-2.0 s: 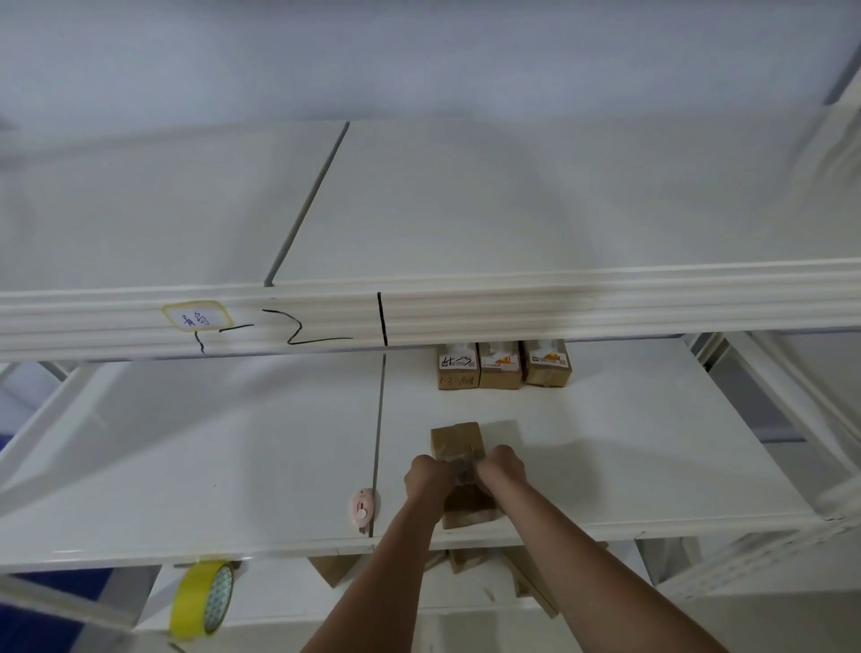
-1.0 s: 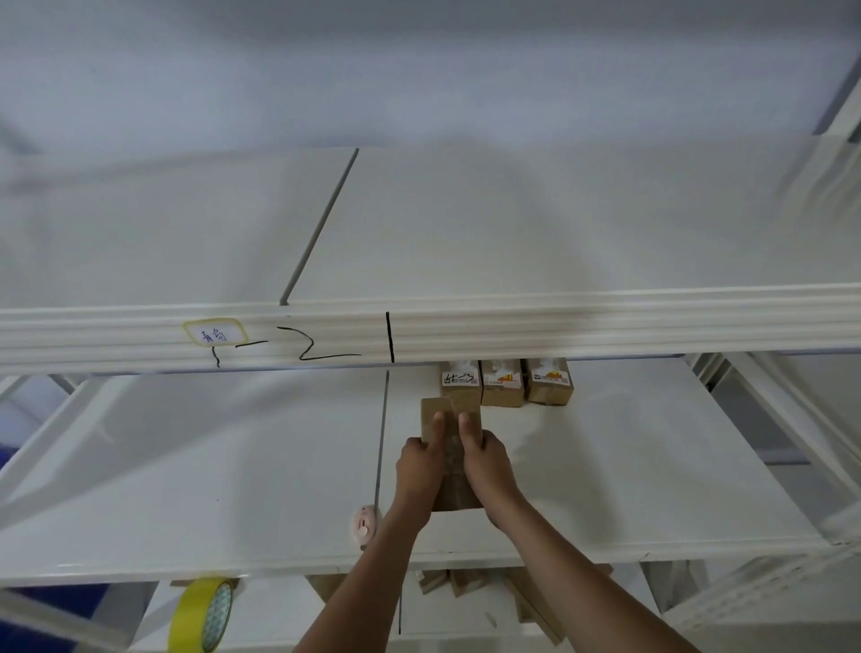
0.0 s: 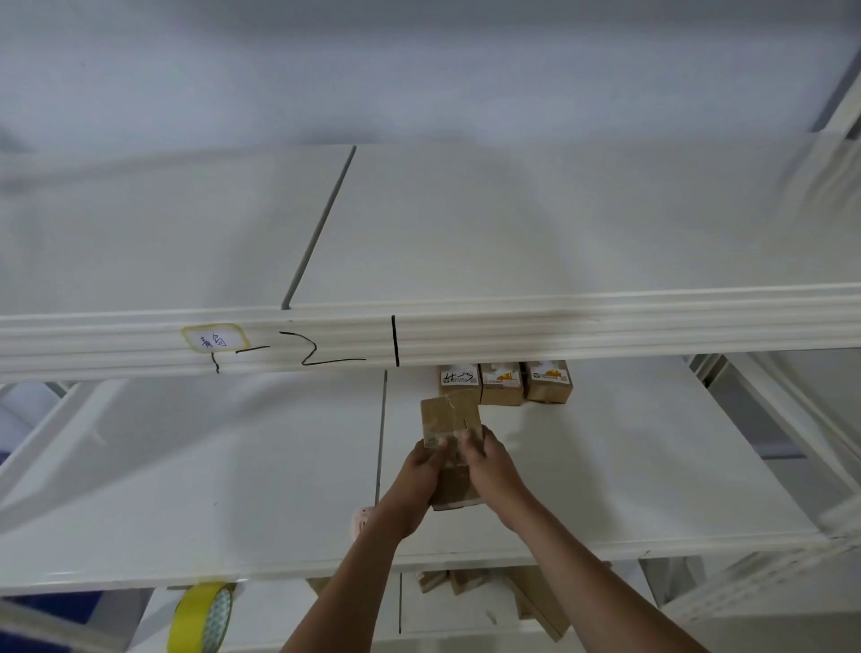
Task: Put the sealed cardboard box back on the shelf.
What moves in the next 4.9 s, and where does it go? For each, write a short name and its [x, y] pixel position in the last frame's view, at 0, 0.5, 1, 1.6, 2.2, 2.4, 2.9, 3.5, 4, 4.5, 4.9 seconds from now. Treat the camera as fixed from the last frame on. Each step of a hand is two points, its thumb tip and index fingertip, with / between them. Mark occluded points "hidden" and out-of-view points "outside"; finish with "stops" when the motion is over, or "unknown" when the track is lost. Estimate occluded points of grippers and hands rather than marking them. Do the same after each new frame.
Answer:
brown cardboard box with shipping label: [453, 451] [449, 452] [456, 457] [454, 459] [449, 441] [457, 438] [453, 441] [455, 444] [457, 445] [450, 433] [452, 431]
left hand: [444, 436]/[455, 440] [443, 427]/[447, 441] [448, 404]/[449, 442] [441, 410]/[448, 447] [462, 438]/[431, 411] [459, 434]/[453, 412] [436, 404]/[438, 428] [442, 393]/[447, 421] [449, 393]/[449, 431] [452, 422]/[458, 439] [455, 417]/[459, 430]
right hand: [462, 427]/[457, 430] [460, 422]/[453, 429] [469, 402]/[465, 431] [462, 407]/[462, 442] [499, 399]/[487, 417] [484, 398]/[462, 417] [466, 395]/[463, 430] [471, 393]/[461, 424] [470, 387]/[468, 423] [460, 398]/[456, 433] [460, 410]/[473, 428]

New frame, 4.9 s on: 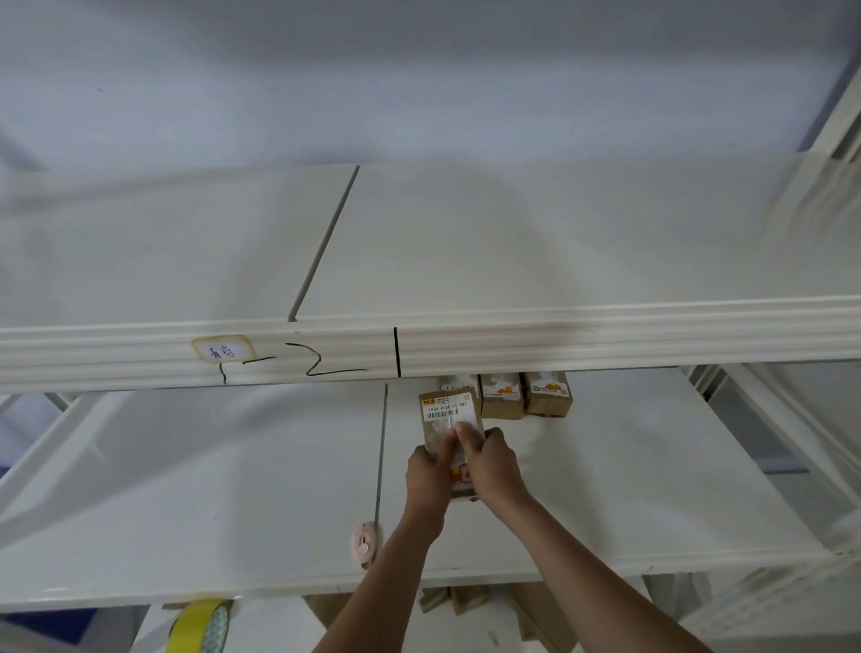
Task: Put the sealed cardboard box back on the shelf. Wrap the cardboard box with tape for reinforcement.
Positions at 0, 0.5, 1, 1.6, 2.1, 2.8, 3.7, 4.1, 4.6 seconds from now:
brown cardboard box with shipping label: [452, 443] [455, 458] [449, 469] [450, 496] [459, 509] [503, 506] stops
yellow tape roll: [198, 629] [198, 629] [198, 629] [198, 629] [198, 629] [198, 629] [198, 629] [198, 629] [188, 647]
left hand: [455, 429]/[459, 443] [437, 437]/[460, 455] [458, 459]/[447, 464] [429, 491]/[430, 493] [438, 507]/[434, 496] [481, 503]/[471, 489] [261, 551]/[268, 548] [165, 592]/[159, 594] [188, 603]/[187, 603]
right hand: [460, 423]/[473, 441] [462, 435]/[462, 452] [453, 432]/[456, 458] [451, 486]/[462, 502] [461, 504]/[476, 521] [513, 503]/[519, 517] [330, 511]/[331, 509] [219, 589]/[214, 603] [195, 600]/[202, 608]

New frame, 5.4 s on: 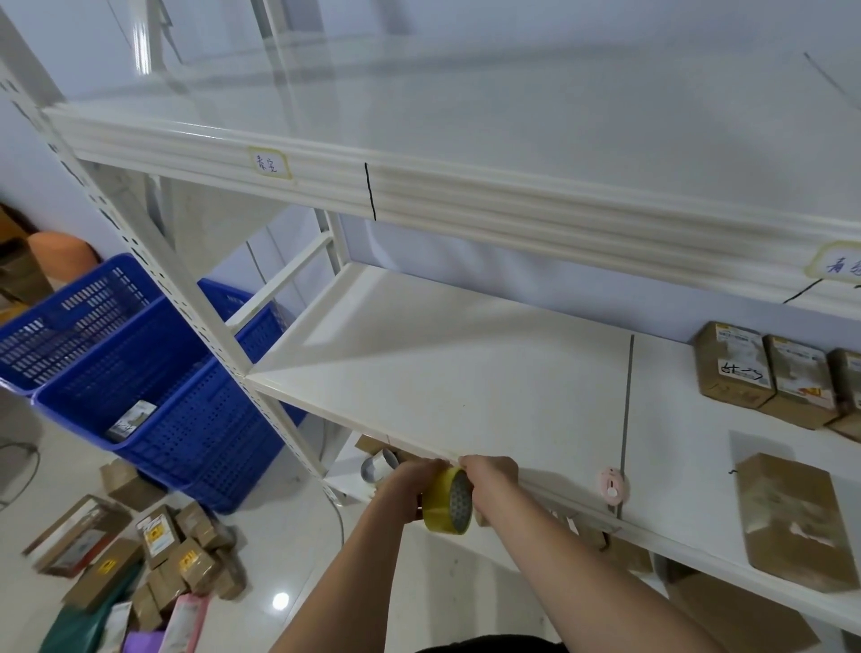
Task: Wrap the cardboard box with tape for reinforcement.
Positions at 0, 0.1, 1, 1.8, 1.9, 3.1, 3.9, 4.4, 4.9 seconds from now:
yellow tape roll: [447, 499] [448, 497] [492, 471] [730, 447] [751, 449] [740, 485] [710, 495] [702, 499] [703, 501]
left hand: [450, 466]/[416, 470] [448, 464]/[429, 475] [516, 428]/[524, 442] [770, 428]/[752, 422] [793, 427]/[774, 420] [800, 465]/[763, 467] [769, 485]/[731, 479] [771, 489]/[721, 483] [765, 491]/[723, 482]
right hand: [461, 465]/[470, 470] [463, 461]/[472, 463] [531, 437]/[531, 439] [800, 443]/[800, 447] [822, 444]/[826, 447] outside outside [855, 527]/[856, 538] [848, 530]/[849, 536]

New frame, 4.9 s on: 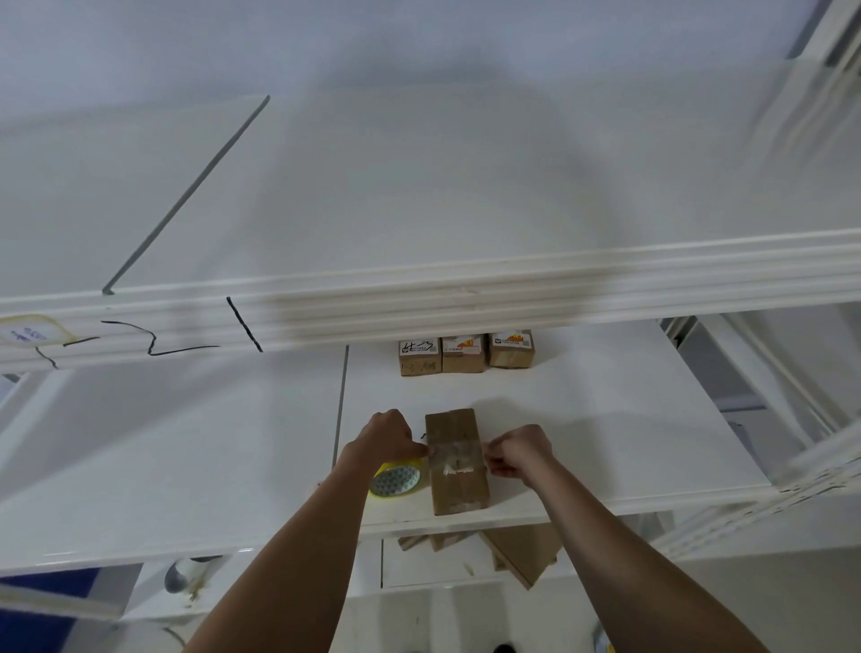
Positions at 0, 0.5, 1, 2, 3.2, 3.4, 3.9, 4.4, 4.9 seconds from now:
yellow tape roll: [396, 475] [395, 476] [399, 475] [398, 469] [393, 473] [389, 474] [391, 471] [376, 470] [381, 471]
left hand: [430, 445]/[407, 451] [431, 445]/[405, 448] [431, 447]/[406, 449] [415, 446]/[410, 451] [407, 447]/[390, 433] [407, 445]/[389, 438] [406, 442]/[389, 457] stops
right hand: [481, 451]/[487, 454] [483, 462]/[485, 462] [482, 441]/[482, 437] [433, 453]/[479, 428] [415, 456]/[484, 425] [417, 459]/[470, 434] [435, 444]/[458, 438] [437, 441]/[464, 434] [436, 437]/[452, 443]

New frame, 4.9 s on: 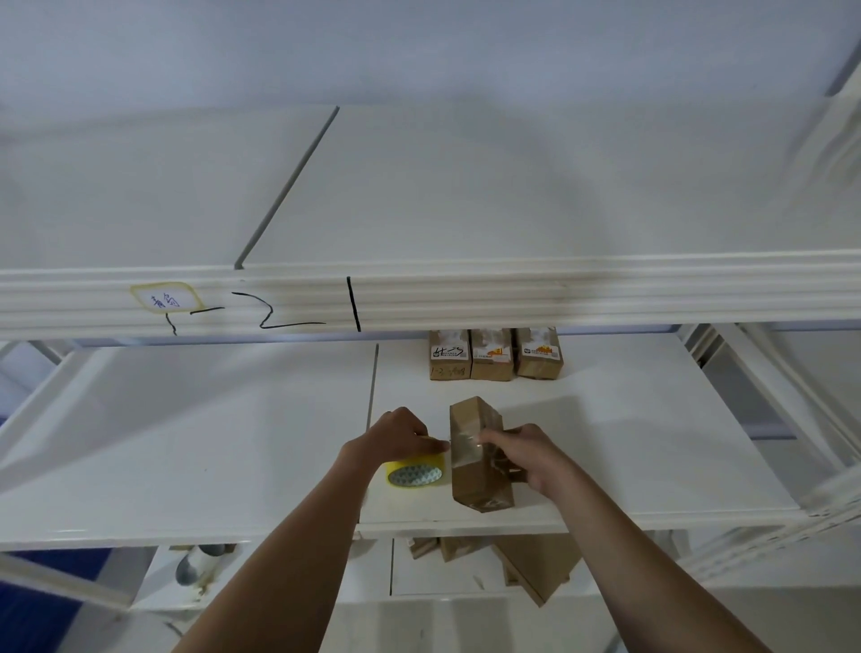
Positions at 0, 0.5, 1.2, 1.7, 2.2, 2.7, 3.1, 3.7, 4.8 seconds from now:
brown cardboard box with shipping label: [480, 454] [482, 448] [484, 461] [478, 448] [474, 449] [486, 457] [485, 450] [483, 436] [478, 448]
yellow tape roll: [414, 469] [430, 456] [433, 462] [415, 459] [411, 457] [428, 455] [423, 450] [415, 455] [417, 465]
left hand: [446, 440]/[422, 453] [455, 428]/[444, 433] [453, 436]/[436, 446] [451, 439]/[417, 443] [451, 444]/[430, 437] [450, 437]/[421, 443] [443, 431]/[411, 434] [446, 437]/[420, 445] [446, 432]/[425, 449]
right hand: [472, 438]/[485, 445] [459, 419]/[464, 442] [465, 446]/[473, 445] [465, 436]/[470, 430] [445, 430]/[454, 426] [481, 445]/[486, 433] [479, 437]/[484, 426] [483, 423]/[481, 411] [449, 450]/[463, 437]

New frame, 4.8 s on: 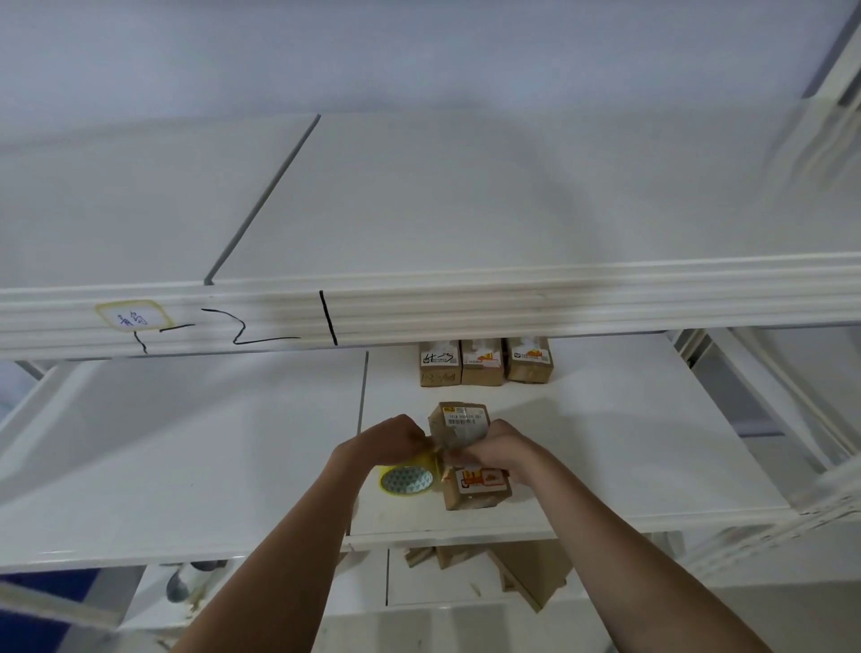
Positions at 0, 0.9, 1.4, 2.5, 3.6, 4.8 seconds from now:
brown cardboard box with shipping label: [468, 455] [482, 444] [470, 437] [474, 435] [468, 437] [480, 428]
yellow tape roll: [408, 474] [405, 462] [412, 452] [419, 463] [403, 454] [391, 456]
left hand: [436, 440]/[415, 457] [435, 441]/[400, 451] [439, 426]/[405, 450] [446, 432]/[413, 446] [444, 426]/[406, 435] [430, 427]/[395, 437]
right hand: [439, 459]/[453, 445] [466, 440]/[470, 437] [463, 424]/[458, 425] [460, 429]/[457, 426] [451, 428]/[463, 425] [470, 419]/[476, 417]

